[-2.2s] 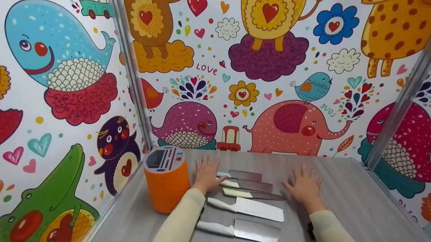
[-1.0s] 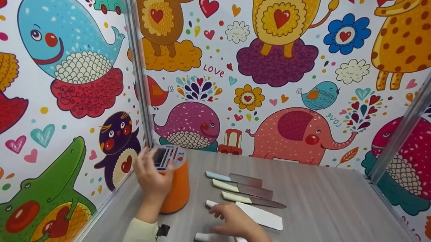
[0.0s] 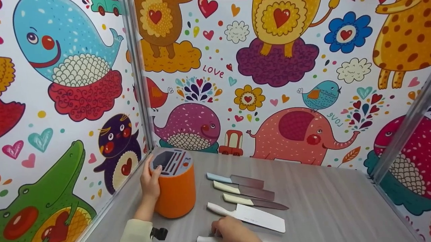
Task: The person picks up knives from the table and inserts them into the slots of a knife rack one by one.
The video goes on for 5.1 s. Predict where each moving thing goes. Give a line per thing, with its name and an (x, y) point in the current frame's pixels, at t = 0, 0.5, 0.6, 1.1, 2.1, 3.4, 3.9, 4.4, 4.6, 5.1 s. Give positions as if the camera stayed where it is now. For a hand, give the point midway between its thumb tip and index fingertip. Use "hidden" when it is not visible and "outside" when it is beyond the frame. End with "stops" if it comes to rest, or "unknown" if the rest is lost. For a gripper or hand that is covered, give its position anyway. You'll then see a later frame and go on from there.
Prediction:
steel cleaver with white handle: (214, 240) (228, 237) (228, 234) (235, 222) (230, 209) (218, 209) (212, 201) (195, 186) (191, 173) (182, 153)
left hand: (155, 163) (156, 163) (156, 164) (156, 164) (169, 166) (225, 188) (212, 180) (194, 167) (185, 156) (176, 134)
right hand: outside (215, 239) (214, 236) (218, 214) (229, 193) (219, 196) (230, 180) (209, 190) (204, 190) (190, 194)

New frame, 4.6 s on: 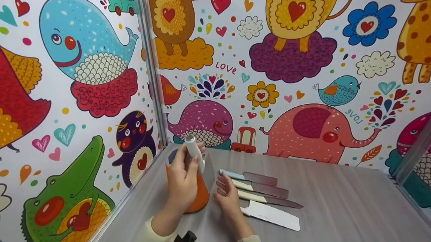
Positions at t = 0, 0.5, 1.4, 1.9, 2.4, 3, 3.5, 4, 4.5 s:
steel cleaver with white handle: (204, 168) (196, 148) (186, 131) (188, 136) (193, 143) stops
left hand: (198, 152) (189, 130) (173, 112) (182, 120) (191, 131) (195, 136) (181, 141) (169, 161) (169, 162)
right hand: (217, 186) (203, 190) (202, 189) (202, 189) (202, 189) (202, 189) (201, 188) (202, 190) (206, 196)

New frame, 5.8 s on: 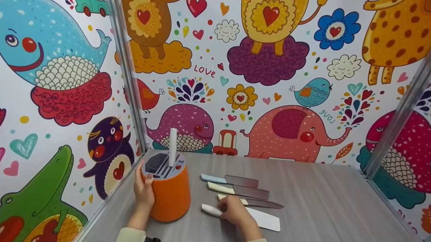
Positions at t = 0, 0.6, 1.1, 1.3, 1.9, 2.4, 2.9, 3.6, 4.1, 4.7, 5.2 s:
all-white cleaver knife: (246, 216) (247, 218) (239, 211) (235, 208) (223, 199) (215, 197) (206, 199) (205, 199) (203, 199) (193, 194) (169, 185)
left hand: (146, 170) (146, 170) (146, 170) (146, 169) (146, 169) (148, 177) (196, 179) (204, 182) (204, 183) (193, 178) (165, 169)
right hand: (219, 216) (219, 215) (213, 208) (212, 204) (216, 186) (210, 184) (203, 187) (200, 187) (198, 188) (201, 187) (196, 196)

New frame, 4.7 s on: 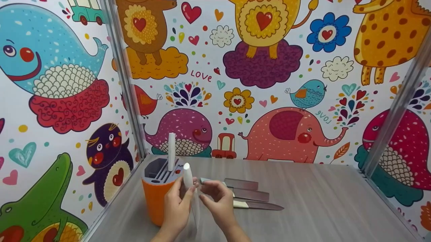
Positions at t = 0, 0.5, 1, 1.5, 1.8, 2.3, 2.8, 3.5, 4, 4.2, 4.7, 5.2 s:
all-white cleaver knife: (193, 198) (168, 189) (144, 183) (136, 175) (136, 169) (143, 165) (154, 157) (161, 163) (162, 166) stops
left hand: (192, 181) (163, 173) (123, 178) (111, 178) (114, 168) (124, 159) (145, 147) (155, 153) (160, 157) (162, 159) (165, 163) (161, 163)
right hand: (200, 191) (196, 200) (182, 201) stops

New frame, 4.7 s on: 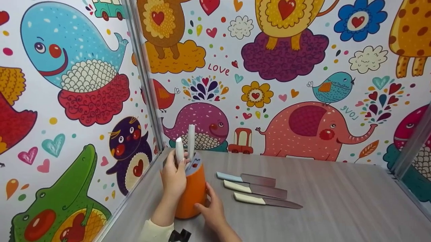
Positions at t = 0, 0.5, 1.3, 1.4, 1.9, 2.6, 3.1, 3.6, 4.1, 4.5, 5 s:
pointed knife with cream handle: (268, 201) (268, 201) (268, 201) (268, 201) (268, 201) (268, 201) (269, 202) (269, 203) (266, 203) (257, 191) (257, 186)
left hand: (182, 156) (178, 156) (173, 169) stops
right hand: (200, 195) (200, 196) (201, 197) (201, 198) (238, 189) (249, 197) (249, 202) (250, 203) (248, 199) (245, 186) (250, 177)

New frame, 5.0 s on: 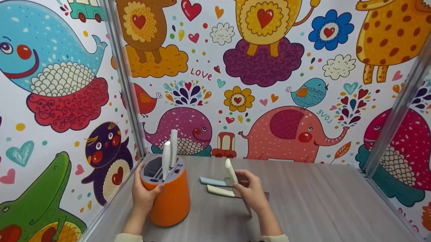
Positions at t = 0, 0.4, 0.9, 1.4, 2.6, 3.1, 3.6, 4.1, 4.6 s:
pointed knife with cream handle: (240, 190) (236, 188) (228, 189) (218, 191) (201, 198) (199, 199) (191, 192) (171, 185) (141, 184)
left hand: (153, 174) (154, 175) (140, 171) (179, 177) (203, 185) (203, 185) (193, 180) (171, 173) (129, 176)
right hand: (233, 181) (234, 178) (226, 179) (216, 182) (198, 189) (198, 190) (207, 189) (190, 198) (182, 198)

